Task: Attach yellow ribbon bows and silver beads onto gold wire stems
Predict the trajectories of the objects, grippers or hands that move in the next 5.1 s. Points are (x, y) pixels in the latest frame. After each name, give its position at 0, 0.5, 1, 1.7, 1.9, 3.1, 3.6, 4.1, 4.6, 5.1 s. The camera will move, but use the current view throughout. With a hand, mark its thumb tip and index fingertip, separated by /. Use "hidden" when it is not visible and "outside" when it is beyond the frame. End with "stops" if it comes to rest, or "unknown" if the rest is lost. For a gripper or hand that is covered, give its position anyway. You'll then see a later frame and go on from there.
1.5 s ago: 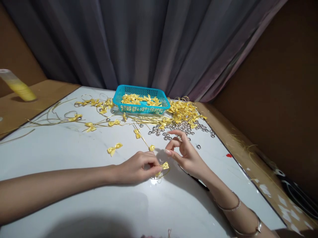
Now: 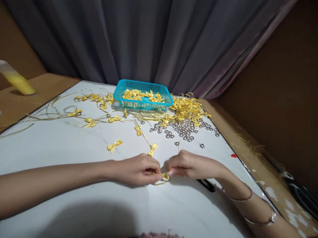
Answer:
black thread snips: (207, 184) (207, 184) (207, 184) (207, 184) (207, 184) (188, 181) (178, 172) (174, 171) stops
yellow ribbon bow with gold wire loop: (164, 177) (163, 176) (163, 167) (162, 166) (161, 166) (160, 163) (160, 159) (158, 161) stops
left hand: (158, 176)/(150, 181) (157, 176)/(150, 180) (164, 161)/(155, 175) (161, 167)/(162, 167) (159, 165)/(164, 167) (165, 157)/(162, 159) (164, 153)/(163, 157) (164, 155)/(165, 159) (165, 157)/(164, 162) (165, 156)/(164, 162)
right hand: (171, 170)/(172, 182) (180, 170)/(171, 175) (173, 156)/(173, 167) (166, 156)/(166, 164) (168, 155)/(165, 163) (189, 178)/(181, 178) (173, 170)/(168, 173) (168, 167)/(164, 169) (168, 167)/(162, 165) (165, 167)/(160, 164)

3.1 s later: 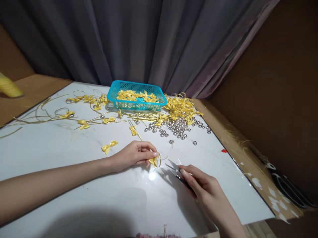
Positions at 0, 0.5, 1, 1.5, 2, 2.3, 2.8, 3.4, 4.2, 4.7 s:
black thread snips: (181, 175) (171, 167) (167, 166) (166, 167) (166, 167) (166, 168) (191, 167) hidden hidden hidden
yellow ribbon bow with gold wire loop: (154, 160) (154, 156) (153, 158) (153, 160) (152, 160) (152, 160) (156, 156) (154, 158) (146, 149) (145, 147)
left hand: (159, 155)/(157, 156) (158, 151)/(157, 155) (158, 152)/(159, 156) (159, 154)/(158, 159) (159, 153)/(159, 159) (159, 154)/(159, 159) (145, 131)/(147, 123) (152, 164)/(158, 160) (143, 145)/(144, 151) (143, 142)/(145, 147)
right hand: (182, 173)/(175, 173) (166, 166)/(163, 169) (162, 163)/(159, 165) (162, 163)/(157, 162) (159, 164)/(155, 161) (161, 164)/(155, 164) (189, 166)/(186, 164) (160, 156)/(158, 159) (160, 157)/(161, 160) (163, 160)/(160, 161)

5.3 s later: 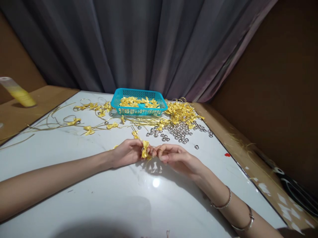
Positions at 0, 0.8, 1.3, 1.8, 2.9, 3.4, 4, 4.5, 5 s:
yellow ribbon bow with gold wire loop: (146, 150) (146, 144) (153, 146) (141, 160) (149, 154) (148, 154) (170, 136) hidden hidden
yellow ribbon bow: hidden hidden hidden hidden (146, 158) (146, 158) (149, 157) (147, 158) (145, 151)
left hand: (146, 147)/(148, 150) (135, 166)/(153, 175) (146, 160)/(158, 161) (147, 150)/(158, 166) (152, 151)/(143, 156) (152, 152)/(143, 156) (153, 148)/(152, 158) (150, 158)/(154, 161) (150, 161)/(155, 171)
right hand: (162, 159)/(161, 158) (155, 137)/(150, 135) (158, 135)/(153, 141) (143, 155)/(147, 164) unknown

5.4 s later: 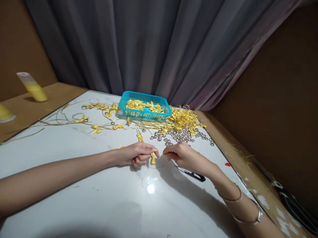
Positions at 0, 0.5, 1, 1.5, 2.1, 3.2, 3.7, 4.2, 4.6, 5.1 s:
yellow ribbon bow: (153, 158) (154, 162) (155, 163) (156, 164) (156, 161) (154, 161) (157, 161) (158, 163) hidden hidden
left hand: (155, 150)/(158, 157) (162, 167)/(166, 167) (163, 162)/(160, 171) (161, 158)/(160, 164) (159, 156)/(157, 164) (158, 154)/(157, 158) (157, 164)/(161, 155) (154, 163)/(160, 159) (156, 160)/(158, 163) (161, 161)/(159, 168)
right hand: (171, 155)/(163, 160) (166, 162)/(166, 169) (160, 167)/(156, 166) (160, 164)/(164, 172) (163, 162)/(157, 167) (165, 160)/(155, 161) (163, 162)/(153, 163) (163, 162)/(154, 164) (161, 162)/(154, 165) (161, 163)/(157, 168)

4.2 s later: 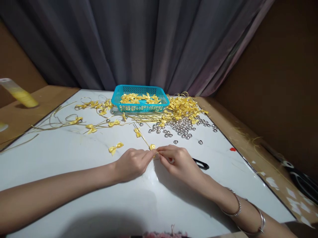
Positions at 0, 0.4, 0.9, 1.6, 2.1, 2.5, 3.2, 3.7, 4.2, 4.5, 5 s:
left hand: (152, 157)/(158, 152) (154, 154)/(156, 157) (158, 155)/(157, 162) (158, 152)/(158, 159) (158, 150)/(161, 160) (158, 149)/(162, 157) (157, 149)/(158, 153) (156, 149)/(156, 149) (156, 151)/(161, 149) (153, 148)/(160, 145) (150, 145)/(158, 138)
right hand: (161, 155)/(152, 158) (159, 155)/(153, 158) (159, 156)/(155, 162) (167, 155)/(158, 157) (168, 155)/(159, 158) (173, 157)/(163, 159) (164, 152)/(157, 150) (159, 154)/(155, 146) (163, 151)/(157, 152) (169, 151)/(161, 154) (175, 151)/(169, 158)

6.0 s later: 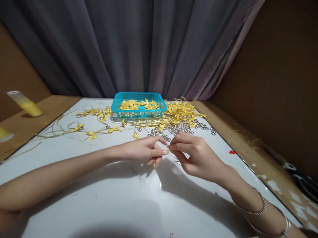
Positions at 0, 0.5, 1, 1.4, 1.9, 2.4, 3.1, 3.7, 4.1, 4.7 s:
left hand: (169, 152)/(171, 149) (167, 146)/(170, 152) (165, 155)/(166, 161) (166, 151)/(165, 157) (164, 150)/(164, 155) (165, 150)/(164, 156) (165, 149)/(164, 155) (165, 151)/(164, 155) (164, 152)/(164, 156) (165, 148)/(162, 153)
right hand: (177, 149)/(168, 156) (174, 152)/(169, 159) (172, 155)/(168, 159) (169, 157)/(165, 159) (168, 151)/(167, 156) (165, 152)/(164, 159) (169, 152)/(162, 157) (170, 154)/(166, 160) (169, 156)/(166, 161) (168, 151)/(163, 155)

